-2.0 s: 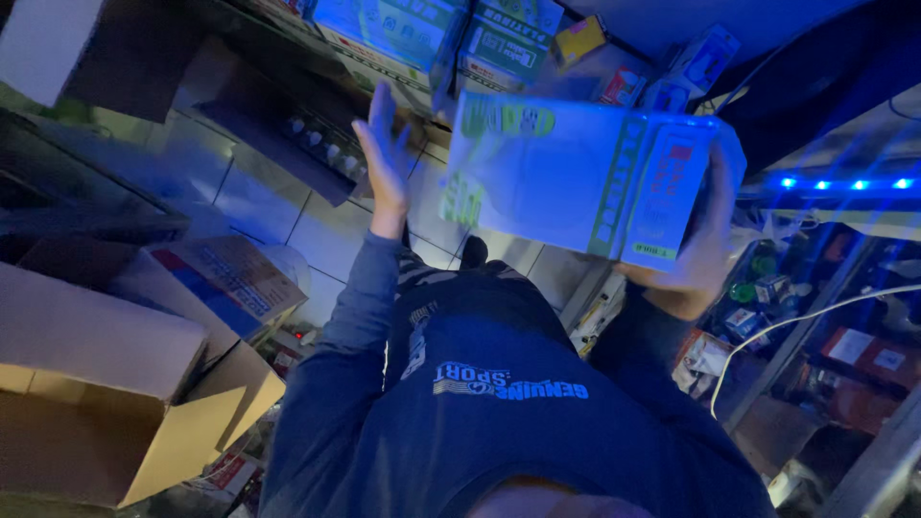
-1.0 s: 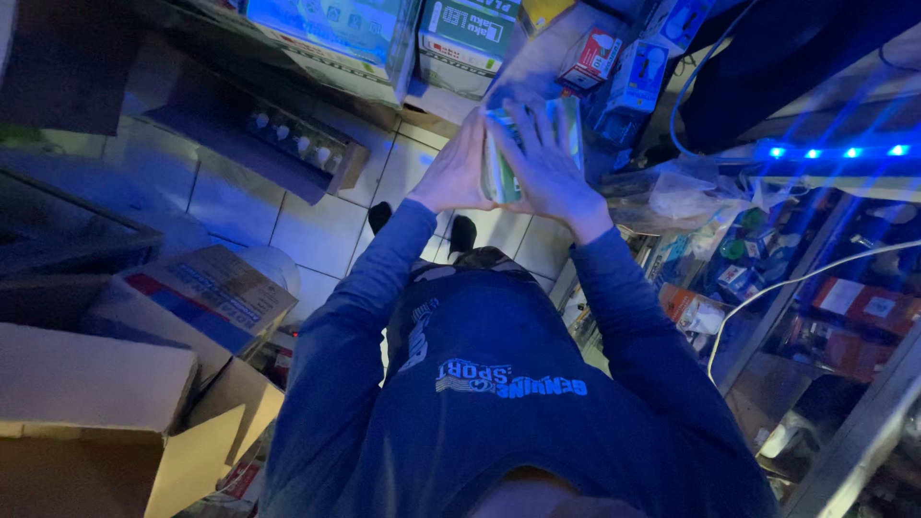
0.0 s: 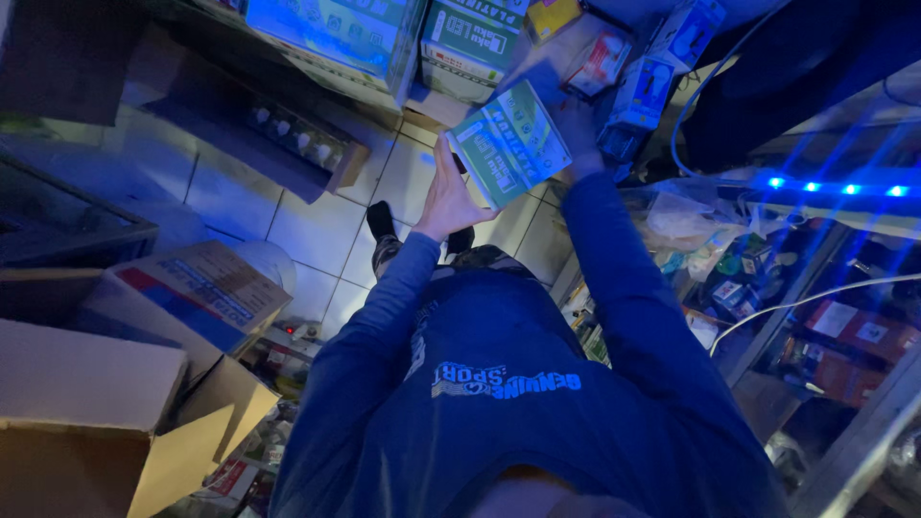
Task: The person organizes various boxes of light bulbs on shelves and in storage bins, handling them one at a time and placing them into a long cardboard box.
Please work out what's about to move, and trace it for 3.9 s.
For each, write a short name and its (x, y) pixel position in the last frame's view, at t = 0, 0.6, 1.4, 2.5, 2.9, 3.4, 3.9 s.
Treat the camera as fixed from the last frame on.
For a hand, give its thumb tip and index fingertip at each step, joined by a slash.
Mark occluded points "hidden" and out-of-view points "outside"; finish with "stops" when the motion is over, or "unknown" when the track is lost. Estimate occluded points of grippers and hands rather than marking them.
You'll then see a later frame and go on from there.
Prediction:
green and white Platinum LED bulb box: (508, 144) (496, 140) (505, 137) (495, 120) (500, 121) (520, 115) (531, 103)
small red and white bulb box: (600, 60) (600, 60) (600, 60) (567, 42) (554, 34) (607, 61) (617, 93)
left hand: (502, 207)/(438, 132) (489, 202)/(425, 131) (500, 199)/(431, 130) (494, 187)/(423, 115) (497, 185)/(427, 111) (514, 179)/(447, 107) (538, 170)/(464, 106)
right hand: (547, 113)/(550, 107) (554, 157)/(566, 135) (549, 169)/(560, 138) (568, 55)/(581, 13) (554, 58)/(582, 1) (596, 104)/(653, 84) (599, 136)/(654, 124)

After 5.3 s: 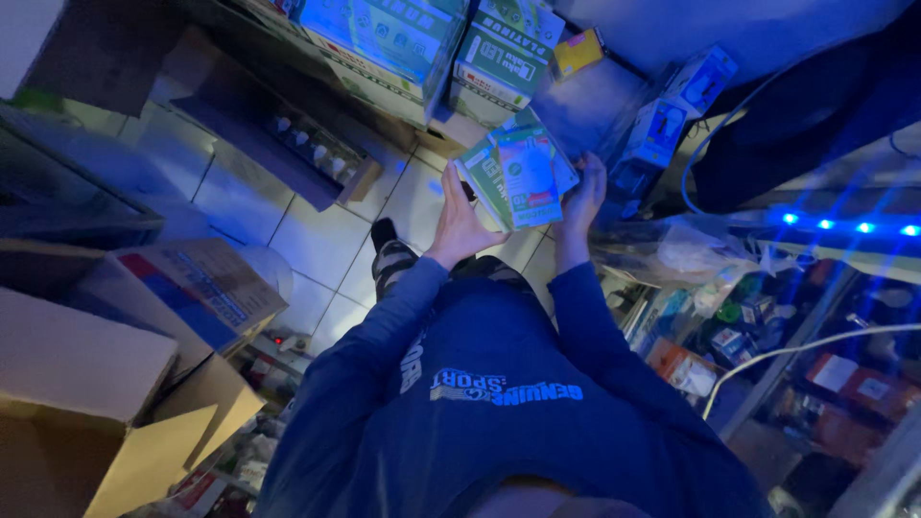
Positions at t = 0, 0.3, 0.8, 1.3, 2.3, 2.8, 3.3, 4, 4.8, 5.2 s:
green and white Platinum LED bulb box: (492, 174) (479, 107) (446, 6) outside outside (470, 58) (484, 104) (570, 69) (614, 26) (590, 64)
small red and white bulb box: (530, 176) (516, 130) (503, 76) (502, 49) (509, 60) (506, 100) (517, 134) (585, 105) (623, 61) (613, 75)
small yellow Philips bulb box: (578, 50) (578, 50) (578, 50) (578, 50) (555, 3) (574, 72) (576, 123) (620, 150) (619, 147) (652, 112)
left hand: (512, 230)/(445, 161) (503, 187)/(436, 113) (476, 127)/(421, 45) (476, 97)/(420, 14) (481, 109)/(430, 24) (483, 150)/(437, 73) (501, 180)/(453, 109) (574, 151)/(519, 99) (611, 109)/(554, 57) (590, 123)/(549, 76)
right hand: (591, 163)/(586, 153) (570, 93)/(575, 84) (506, 44)/(521, 15) (495, 27)/outside (546, 6)/outside (580, 87)/(602, 58) (578, 138)/(609, 108) (612, 159)/(657, 145) (609, 155)/(656, 144) (639, 123)/(700, 121)

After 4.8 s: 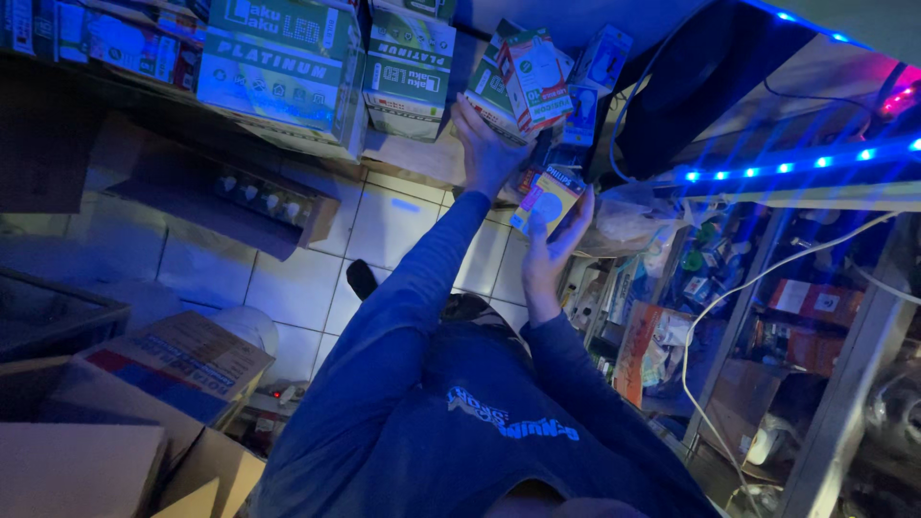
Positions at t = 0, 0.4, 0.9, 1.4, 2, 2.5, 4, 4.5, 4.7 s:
green and white Platinum LED bulb box: (495, 89) (503, 125) stops
small red and white bulb box: (537, 82) (530, 99) (530, 99) (530, 99) (511, 235) (496, 210) (517, 166) stops
small yellow Philips bulb box: (548, 201) (576, 161) (475, 190) (462, 182) (463, 181) (457, 190) (454, 214) (463, 207) (481, 194)
left hand: (535, 140)/(454, 98) (514, 165)/(453, 123) (477, 197)/(464, 174) (469, 191)/(445, 170) (470, 193)/(446, 165) (461, 199)/(450, 173) (458, 223)/(441, 193) (468, 218)/(453, 186) (485, 204)/(468, 172)
right hand: (538, 213)/(590, 189) (563, 177)/(634, 161) (473, 217)/(492, 195) (503, 177)/(569, 158) (521, 257)/(531, 245) (497, 238)/(499, 234) (514, 196)/(513, 189) (500, 214)/(488, 208) (503, 214)/(499, 198)

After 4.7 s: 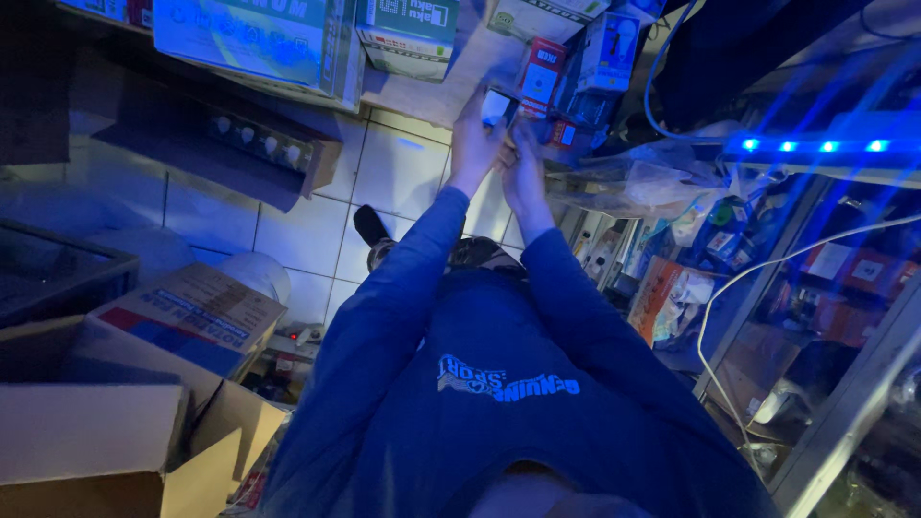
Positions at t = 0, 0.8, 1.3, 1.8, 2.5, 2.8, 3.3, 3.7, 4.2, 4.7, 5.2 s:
small yellow Philips bulb box: (498, 108) (568, 57) (511, 75) stops
green and white Platinum LED bulb box: (409, 29) (409, 29) (409, 29) (409, 29) (432, 99) (429, 106) (442, 110) (526, 67) (564, 20) outside outside
left hand: (501, 120)/(484, 80) (528, 107)/(527, 71) (495, 107)/(471, 71) (418, 90)/(368, 56) (386, 121)/(383, 104) (397, 134)/(381, 117) (394, 171)/(389, 143) (417, 152)/(419, 126) (476, 116)/(465, 75) (504, 84)/(488, 23) (537, 30)/outside
right hand: (519, 134)/(515, 116) (545, 120)/(552, 103) (508, 131)/(513, 114) (422, 77)/(441, 18) (487, 163)/(486, 144) (518, 123)/(465, 121) (508, 167)/(484, 149) (540, 169)/(535, 144) (582, 108)/(599, 80) (566, 83)/(636, 53) (595, 30)/outside

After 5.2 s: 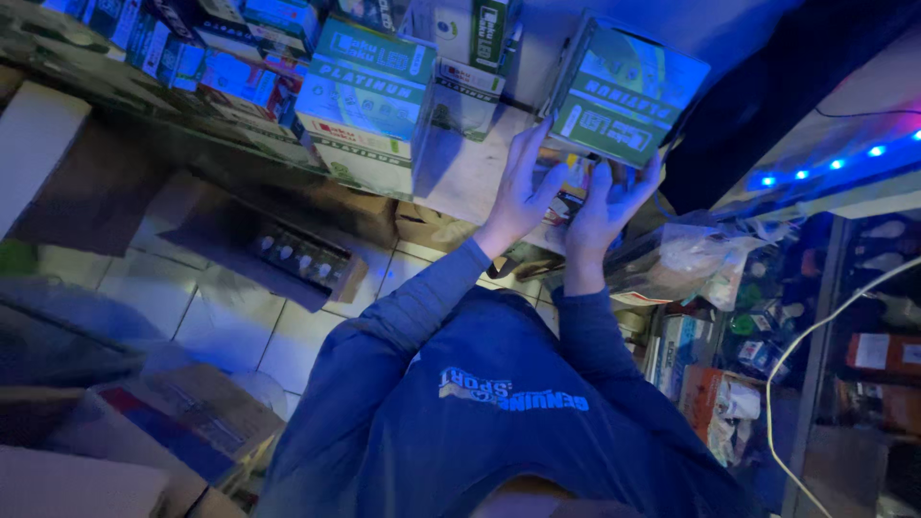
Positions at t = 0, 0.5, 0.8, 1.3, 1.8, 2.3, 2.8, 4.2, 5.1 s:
green and white Platinum LED bulb box: (622, 98) (612, 104) (606, 107) (604, 106) (603, 111) (595, 101) (599, 80) stops
large green and white Platinum LED box: (367, 101) (367, 101) (356, 105) (370, 176) (485, 206) (510, 174) (536, 141) (572, 122) (510, 166)
left hand: (560, 168)/(546, 119) (435, 159)/(312, 107) (413, 163)/(299, 110) (418, 235)/(317, 203) (497, 270)/(439, 208) (529, 232)/(467, 172) (556, 206)/(482, 145) (569, 177)/(511, 115) (478, 179)/(466, 160)
right hand: (600, 169)/(653, 146) (594, 170)/(628, 154) (587, 173)/(616, 158) (590, 172)/(608, 161) (589, 179)/(609, 166) (582, 189)/(594, 168) (558, 226)/(546, 207) (575, 195)/(539, 190) (529, 220)/(510, 224)

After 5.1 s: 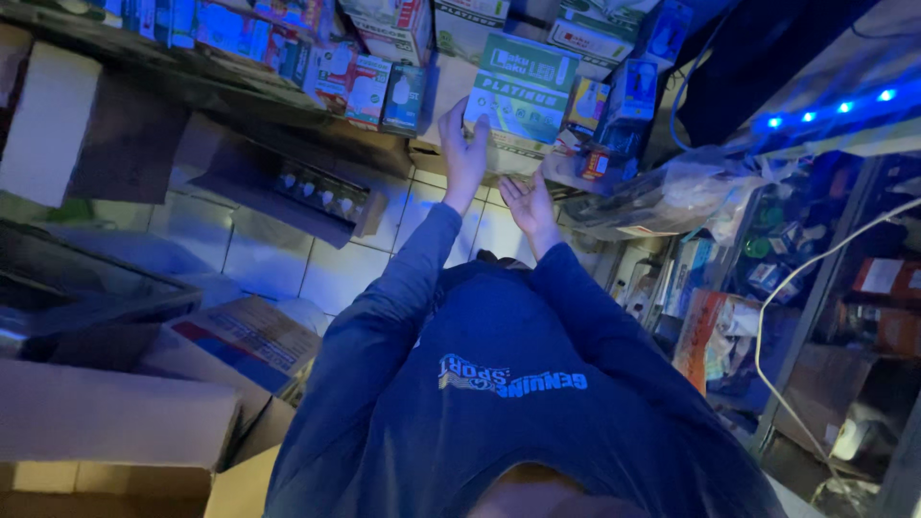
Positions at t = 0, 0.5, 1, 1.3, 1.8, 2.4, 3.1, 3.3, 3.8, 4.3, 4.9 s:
large green and white Platinum LED box: (521, 98) (550, 89) (559, 80) (563, 84) (559, 92) stops
small blue and red bulb box: (230, 32) (230, 32) (230, 32) (230, 32) (230, 32) (230, 32) (230, 32) (230, 32) (230, 62) (387, 124) (462, 120)
left hand: (482, 120)/(468, 98) (515, 110)/(496, 85) (525, 98)/(505, 74) (528, 102)/(506, 77) (485, 123)/(460, 95) (290, 77)/(259, 45) (168, 80)/(136, 68) (184, 85)/(158, 78) (184, 87)/(172, 75) (225, 110)/(209, 100) (370, 146)/(362, 147)
right hand: (542, 163)/(521, 167) (565, 150)/(543, 158) (572, 143)/(552, 149) (570, 147)/(554, 151) (509, 155)/(488, 148) (381, 85)/(393, 33) (214, 67)/(229, 29) (157, 82)/(124, 26) (145, 82)/(102, 17) (325, 140)/(337, 104) (445, 137)/(438, 96)

